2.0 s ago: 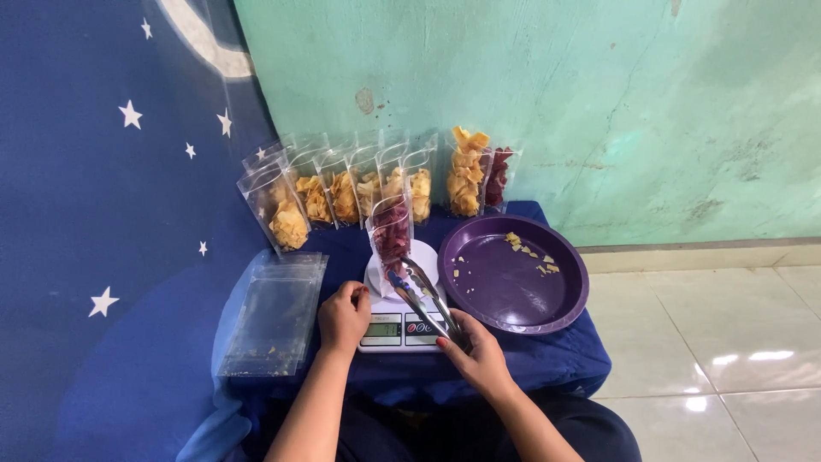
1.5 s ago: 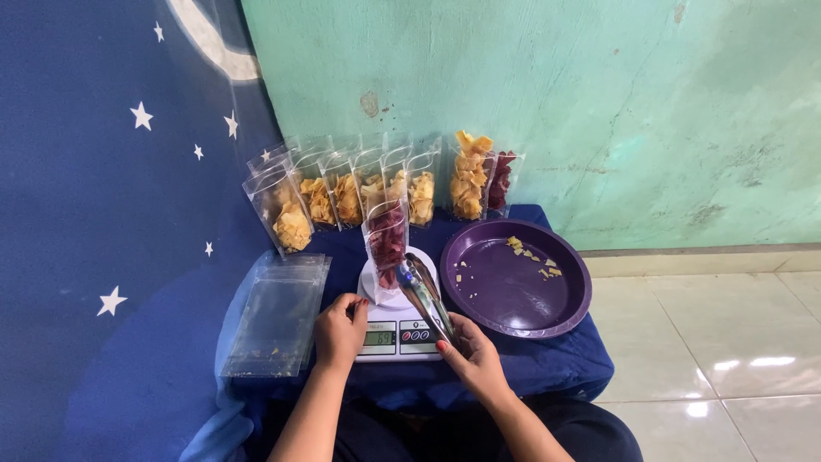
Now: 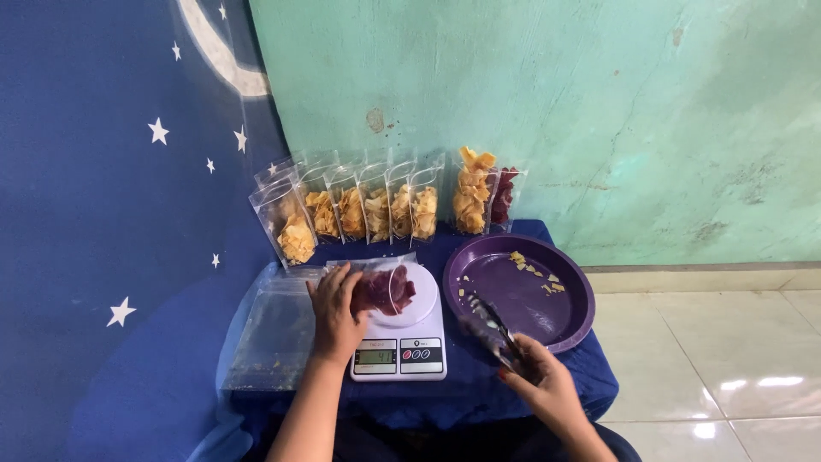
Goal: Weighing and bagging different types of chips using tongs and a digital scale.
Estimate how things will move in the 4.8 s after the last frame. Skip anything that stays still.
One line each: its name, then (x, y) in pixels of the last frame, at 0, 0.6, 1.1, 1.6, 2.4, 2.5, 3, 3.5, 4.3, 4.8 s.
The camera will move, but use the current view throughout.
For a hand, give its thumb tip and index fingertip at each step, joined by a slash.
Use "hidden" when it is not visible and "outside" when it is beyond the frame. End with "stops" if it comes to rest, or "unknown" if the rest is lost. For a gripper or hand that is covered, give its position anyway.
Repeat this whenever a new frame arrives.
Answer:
metal tongs: (495, 334) (464, 314) (459, 302) (461, 299) (523, 308) (523, 310) (487, 306) (466, 314) (483, 310) (533, 328)
small purple chip: hidden hidden hidden (419, 298) (475, 304) stops
reddish purple chip: hidden hidden hidden hidden hidden hidden hidden hidden (425, 300) (484, 314)
right hand: (504, 381)/(511, 340) (501, 333)/(491, 303) (494, 303)/(476, 290) (500, 300)/(481, 290) (550, 318)/(536, 301) (555, 323)/(542, 301) (513, 329)/(509, 299) (493, 340)/(492, 311) (507, 334)/(507, 311) (558, 356)/(561, 333)

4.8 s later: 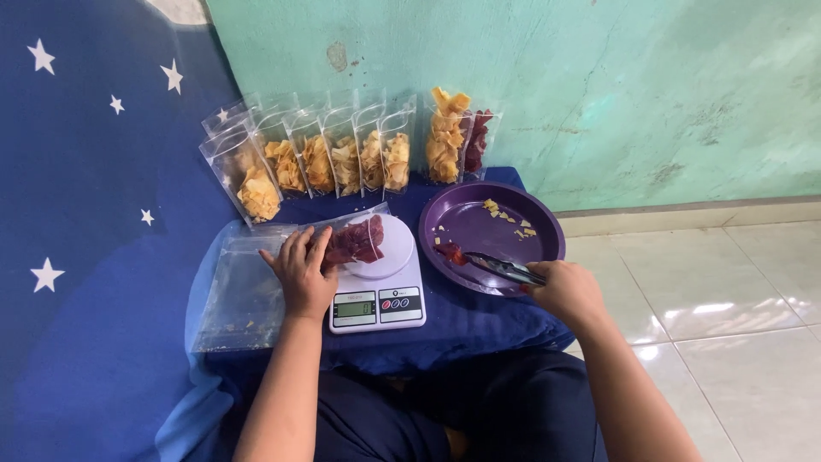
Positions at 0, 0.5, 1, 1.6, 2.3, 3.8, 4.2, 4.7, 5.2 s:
clear pouch of purple chips: (355, 240) (332, 224) (353, 201) (360, 208) (360, 208) (360, 208) (359, 203) (363, 247) (365, 246)
metal tongs: (503, 267) (510, 263) (502, 274) (496, 276) (495, 277) (494, 275) (495, 278) (499, 274) (455, 256)
left hand: (332, 259)/(332, 229) (334, 248)/(311, 218) (380, 239)/(363, 219) (315, 267)/(314, 241) (319, 266)/(324, 242) (366, 269)/(335, 236) (386, 247)/(356, 222) (332, 260)/(327, 231) (330, 254)/(331, 230)
right hand: (526, 292)/(528, 271) (527, 295)/(534, 262) (515, 297)/(528, 269) (512, 295)/(524, 271) (512, 296)/(524, 271) (510, 296)/(523, 271) (511, 299)/(524, 274) (521, 300)/(530, 270) (488, 269)/(478, 247)

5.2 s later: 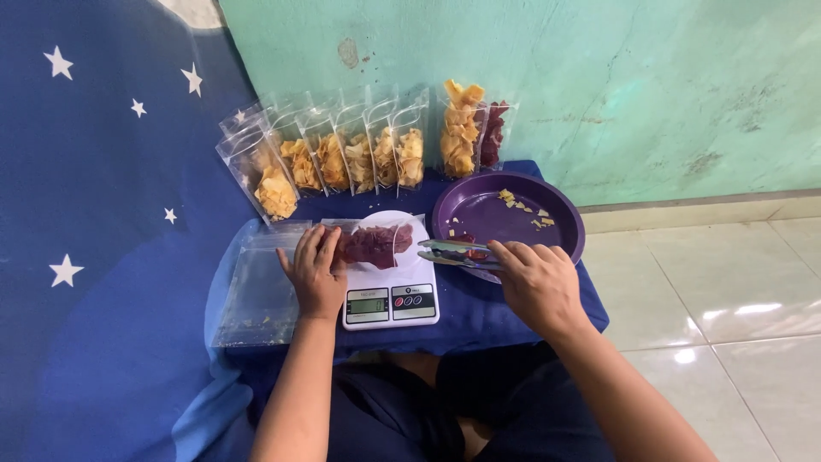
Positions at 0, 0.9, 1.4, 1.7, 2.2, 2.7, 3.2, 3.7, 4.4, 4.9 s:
clear pouch of purple chips: (375, 244) (377, 242) (376, 241) (372, 238) (374, 238) (378, 241) (378, 242) (374, 239) (338, 198) (367, 206)
metal tongs: (464, 254) (460, 247) (486, 245) (510, 250) (516, 251) (461, 241) (463, 239) (496, 241) (544, 267) (533, 270)
purple chip: hidden hidden (427, 234) (458, 239) (462, 238) hidden hidden hidden hidden hidden
purple chip: hidden hidden hidden hidden hidden hidden (412, 231) (441, 226) (463, 239) (463, 239)
left hand: (341, 252)/(341, 228) (342, 257)/(342, 229) (341, 259)/(339, 229) (341, 256)/(337, 228) (342, 255)/(338, 228) (342, 260)/(341, 229) (343, 261)/(341, 230) (342, 260)/(337, 229) (382, 241)/(365, 228) (394, 251)/(375, 233)
right hand: (499, 267)/(489, 244) (499, 257)/(486, 240) (523, 260)/(513, 237) (543, 266)/(535, 246) (547, 277)/(545, 244) (493, 259)/(483, 235) (496, 255)/(486, 235) (528, 260)/(521, 238) (567, 299)/(573, 268) (544, 308)/(562, 276)

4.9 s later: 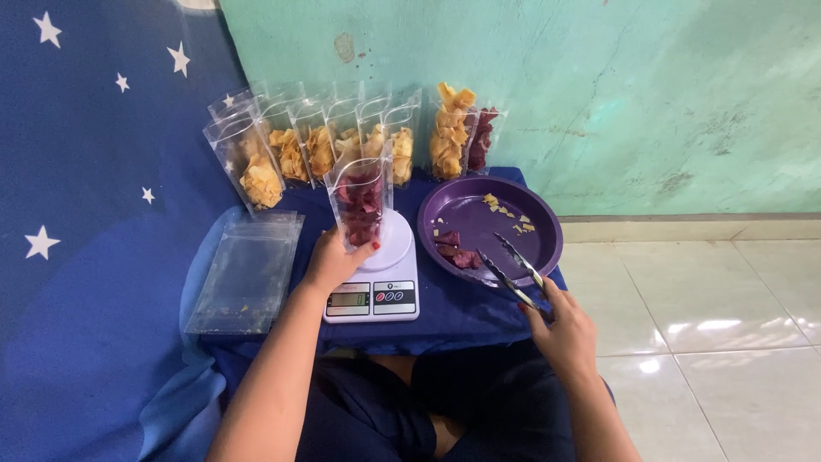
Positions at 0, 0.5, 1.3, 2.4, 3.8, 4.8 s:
clear pouch of purple chips: (359, 200) (365, 202) (365, 202) (360, 201) (392, 238) (386, 242)
metal tongs: (516, 272) (514, 265) (521, 261) (498, 232) (481, 259) (494, 267)
left hand: (383, 247)/(366, 228) (299, 247)/(313, 234) (312, 247)/(333, 254) (392, 249)/(356, 216) (351, 250)/(366, 221) (344, 249)/(357, 225)
right hand: (524, 310)/(542, 279) (518, 303)/(525, 280) (523, 293)/(525, 279) (515, 265)/(527, 232) (511, 279)/(509, 253) (524, 294)/(522, 261)

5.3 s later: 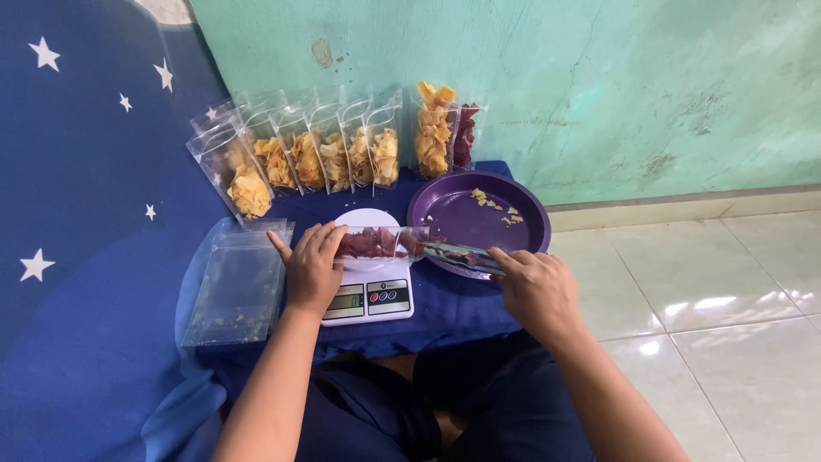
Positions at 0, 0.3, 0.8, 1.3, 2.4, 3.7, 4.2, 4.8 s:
clear pouch of purple chips: (376, 243) (370, 242) (351, 216) (341, 201) (346, 204) (300, 208) (326, 230) (345, 244)
metal tongs: (466, 258) (478, 257) (516, 272) (534, 244) (549, 231) (545, 229) (491, 247) (422, 254)
purple chip: (414, 244) (425, 243) (461, 257) hidden hidden hidden hidden hidden
left hand: (336, 253)/(346, 227) (329, 256)/(340, 229) (341, 245)/(325, 217) (367, 248)/(340, 218) (294, 246)/(313, 242) (346, 253)/(308, 228) (304, 241)/(295, 220) (309, 242)/(319, 225)
right hand: (505, 277)/(491, 251) (516, 276)/(502, 253) (547, 298)/(542, 269) (528, 276)/(551, 246) (541, 260)/(543, 243) (532, 264)/(543, 246) (502, 283)/(508, 253) (463, 255)/(448, 243)

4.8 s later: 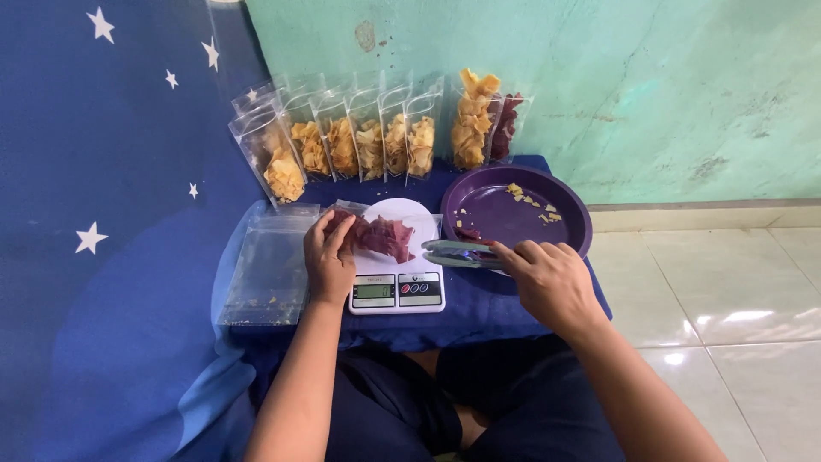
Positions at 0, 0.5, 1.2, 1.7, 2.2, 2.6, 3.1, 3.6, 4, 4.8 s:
metal tongs: (464, 254) (453, 257) (465, 256) (515, 246) (520, 243) (504, 239) (485, 246) (478, 252) (511, 256) (477, 259)
purple chip: hidden hidden (418, 251) (466, 234) (470, 236) hidden hidden hidden hidden hidden
purple chip: hidden hidden hidden hidden hidden hidden hidden (426, 229) (460, 229) (466, 235)
right hand: (508, 258)/(492, 245) (495, 257)/(473, 243) (507, 261)/(493, 249) (555, 255)/(537, 241) (561, 261)/(547, 237) (555, 254)/(538, 232) (509, 274)/(511, 243) (505, 278)/(502, 252) (541, 284)/(541, 257) (506, 289)/(503, 259)

